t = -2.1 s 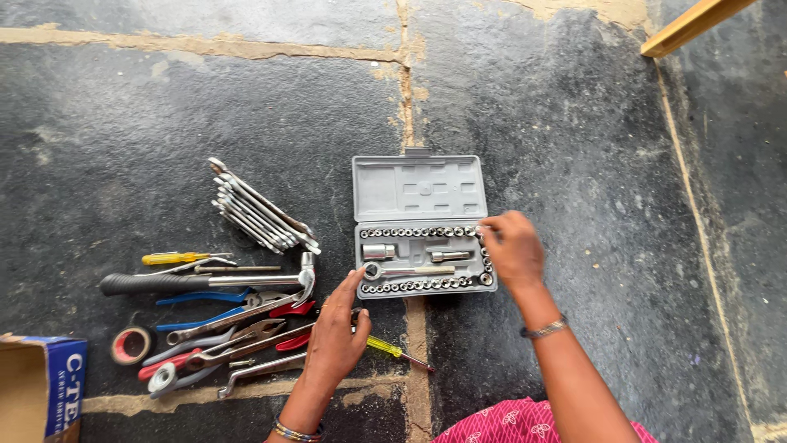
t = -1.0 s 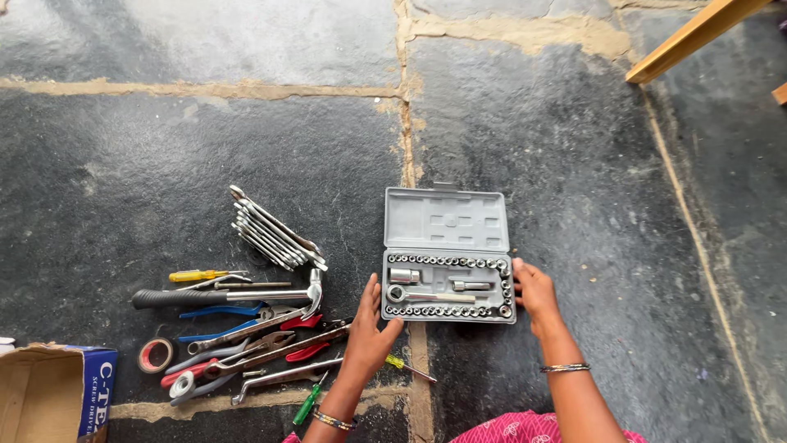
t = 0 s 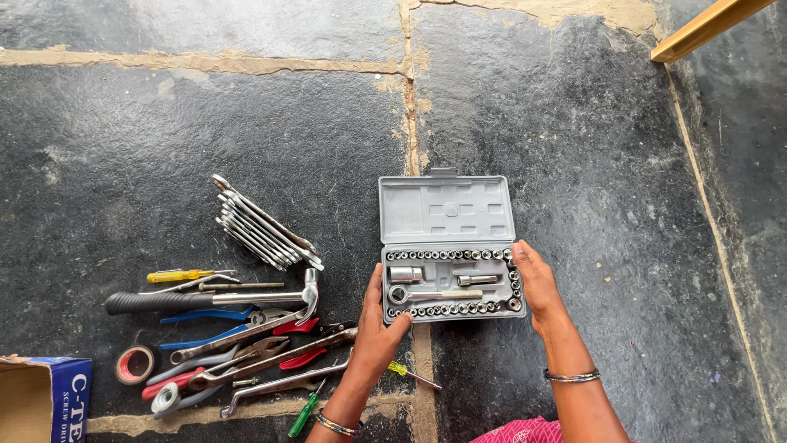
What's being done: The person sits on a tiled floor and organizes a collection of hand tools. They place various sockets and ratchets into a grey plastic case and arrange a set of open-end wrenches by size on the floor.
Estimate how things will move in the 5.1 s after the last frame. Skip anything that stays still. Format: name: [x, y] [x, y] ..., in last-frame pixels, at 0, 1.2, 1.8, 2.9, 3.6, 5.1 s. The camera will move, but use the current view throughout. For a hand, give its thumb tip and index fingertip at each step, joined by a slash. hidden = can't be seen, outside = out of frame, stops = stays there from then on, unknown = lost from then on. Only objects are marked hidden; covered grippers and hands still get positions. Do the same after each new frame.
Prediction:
wrench set in black holder: [263, 228] [263, 228] [263, 228] [263, 228] [264, 224] [239, 363]
left hand: [408, 316]/[379, 264] [324, 338]/[256, 281] [218, 370]/[113, 340] [220, 334]/[166, 300] [221, 336]/[168, 301] [116, 416]/[239, 348]
right hand: [517, 246]/[512, 242] [378, 311]/[418, 256] [279, 352]/[309, 282] [252, 286]/[271, 220] [272, 279]/[291, 235] outside

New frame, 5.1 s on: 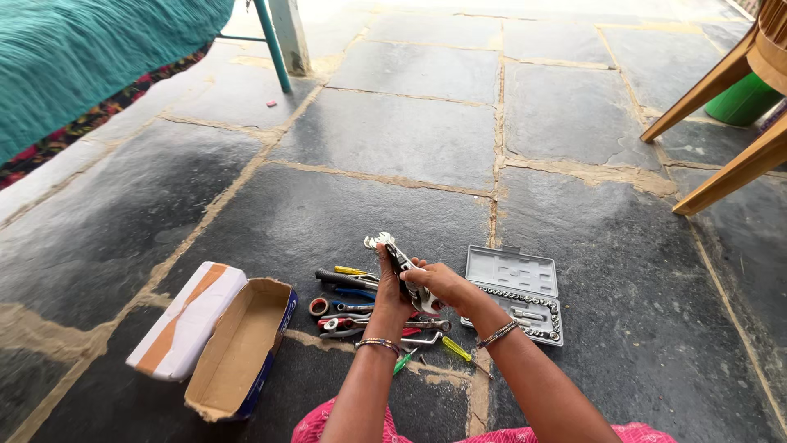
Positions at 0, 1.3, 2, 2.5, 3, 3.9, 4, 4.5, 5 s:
wrench set in black holder: [405, 271] [387, 302] [386, 301] [388, 298] [417, 303] [395, 306] [386, 301] [394, 278] [393, 274]
left hand: [375, 250]/[410, 257] [357, 289]/[383, 283] [361, 286]/[387, 280] [364, 285]/[393, 277] [397, 279]/[422, 286] [364, 275]/[396, 269] [355, 278]/[386, 265] [350, 258]/[390, 248] [382, 264]/[393, 254]
right hand: [405, 272]/[407, 281] [390, 301]/[401, 287] [399, 305]/[408, 299] [404, 305]/[412, 300] [415, 285]/[424, 282] [412, 288]/[421, 275] [401, 307]/[413, 291] [408, 304]/[420, 285] [405, 296]/[419, 274]

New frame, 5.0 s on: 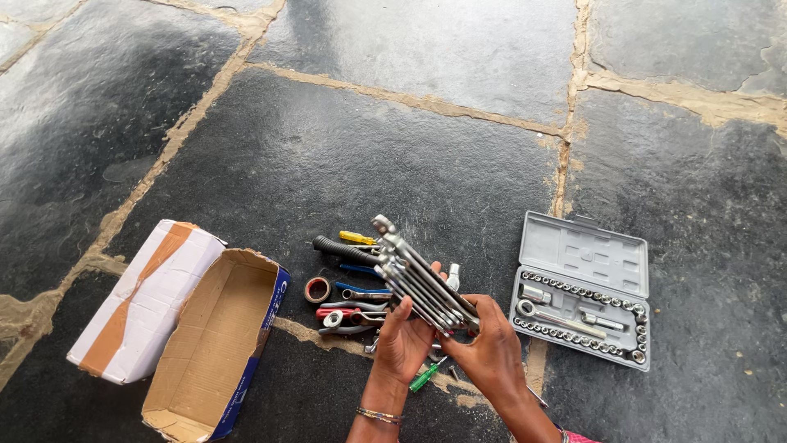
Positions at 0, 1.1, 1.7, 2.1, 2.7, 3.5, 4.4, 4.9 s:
wrench set in black holder: [422, 283] [403, 296] [398, 296] [395, 300] [393, 300] [410, 306] [448, 321] [419, 310]
large rusty open-end wrench: hidden hidden hidden hidden hidden [429, 302] [457, 274] [490, 276]
left hand: [411, 301]/[425, 271] [396, 294]/[419, 281] [393, 288]/[399, 273] [385, 284]/[390, 273] [378, 278]/[387, 271] [403, 287]/[403, 286] [445, 296]/[446, 294] [409, 286]/[417, 283]
right hand: [441, 336]/[462, 302] [420, 355]/[435, 325] [437, 333]/[440, 322] [437, 335]/[438, 342] [429, 340]/[437, 353] [453, 343]/[459, 340] [483, 303]/[481, 306] [507, 296]/[498, 297]

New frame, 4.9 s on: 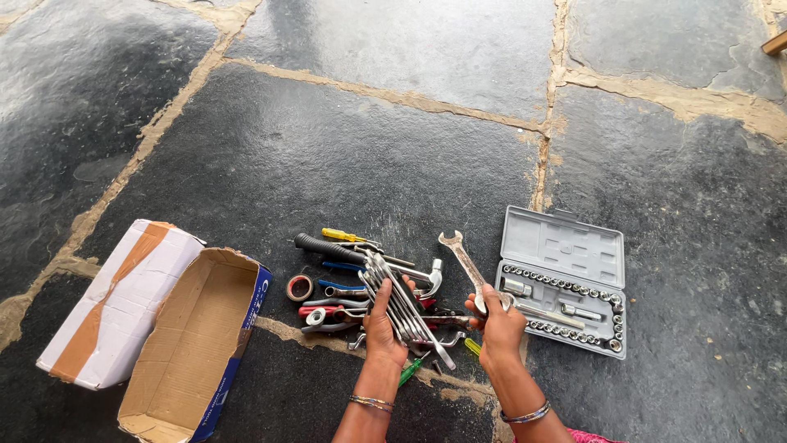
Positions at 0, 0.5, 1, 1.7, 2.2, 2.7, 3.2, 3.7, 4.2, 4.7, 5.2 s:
large rusty open-end wrench: [471, 269] [449, 276] [448, 266] stops
large silver open-end wrench: hidden hidden hidden [401, 296] [412, 295] [475, 258] [464, 275] stops
left hand: [390, 281]/[399, 278] [377, 278]/[392, 274] [375, 275]/[388, 270] [374, 275]/[380, 270] [388, 279]/[396, 275] [402, 284]/[405, 281] [404, 283]/[406, 279] [407, 284]/[409, 280] [398, 281]/[398, 275] [404, 282]/[406, 278] [399, 282]/[399, 275]
right hand: [487, 289]/[480, 290] [456, 316]/[453, 319] [415, 360]/[418, 318] [424, 348]/[431, 343] [431, 328]/[435, 344] [477, 288]/[464, 286] [457, 309]/[465, 295] [470, 322]/[472, 298] [426, 328]/[432, 331] [433, 325]/[437, 329] [421, 329]/[429, 325]

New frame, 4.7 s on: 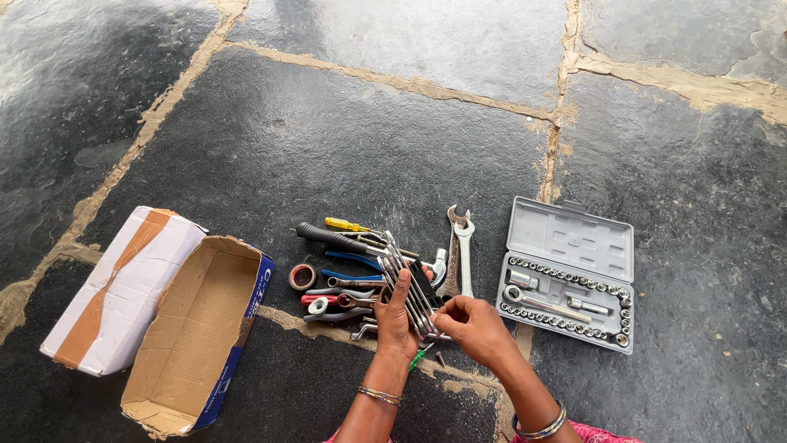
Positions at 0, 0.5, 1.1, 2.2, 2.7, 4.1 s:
wrench set in black holder: [413, 292] [408, 288] [414, 286] [421, 297] [447, 310] [410, 293]
medium silver open-end wrench: hidden hidden [414, 275] [429, 283] [476, 248] [448, 264]
left hand: [409, 273]/[410, 269] [404, 274]/[404, 266] [408, 275]/[412, 265] [417, 278]/[424, 272] [448, 291]/[452, 287] [386, 268]/[404, 260]
right hand: [437, 318]/[441, 321] [425, 321]/[433, 317] [430, 317]/[438, 311] [444, 310]/[447, 302] [498, 274]/[500, 271] [439, 323]/[434, 318]

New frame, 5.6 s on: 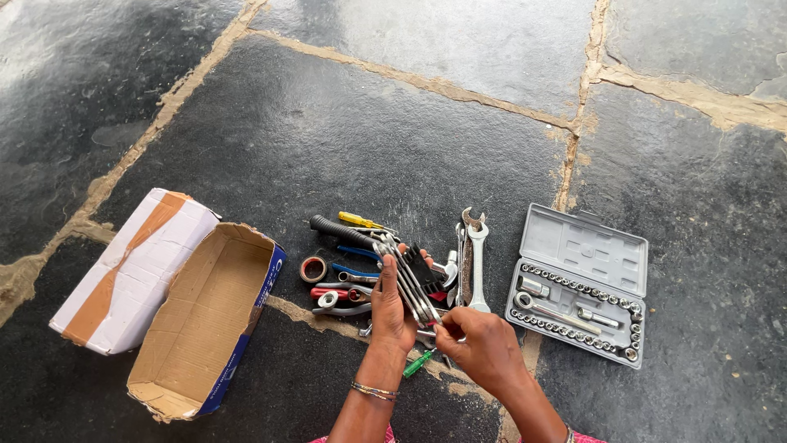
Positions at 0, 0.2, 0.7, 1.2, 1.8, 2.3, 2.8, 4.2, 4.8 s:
wrench set in black holder: [411, 281] [400, 286] [414, 282] [431, 294] [424, 296] [428, 298] [426, 294] [433, 294] [443, 307]
medium silver open-end wrench: hidden [407, 290] [421, 287] [447, 288] [498, 265] [479, 272] stops
small silver open-end wrench: hidden hidden hidden hidden hidden hidden hidden [435, 287] [454, 288]
left hand: [390, 261]/[405, 250] [378, 258]/[394, 251] [412, 267]/[410, 248] [429, 275]/[438, 270] [419, 272]/[423, 267] [425, 273]/[429, 264] [425, 275]/[424, 260] [442, 283]/[438, 263] [451, 286]/[455, 271]
right hand: [438, 331]/[445, 329] [426, 334]/[442, 340] [435, 328]/[449, 341] [450, 311]/[457, 322] [505, 282]/[486, 294] [472, 302]/[470, 300] [442, 321]/[442, 325] [445, 323]/[462, 338] [462, 303]/[479, 318]

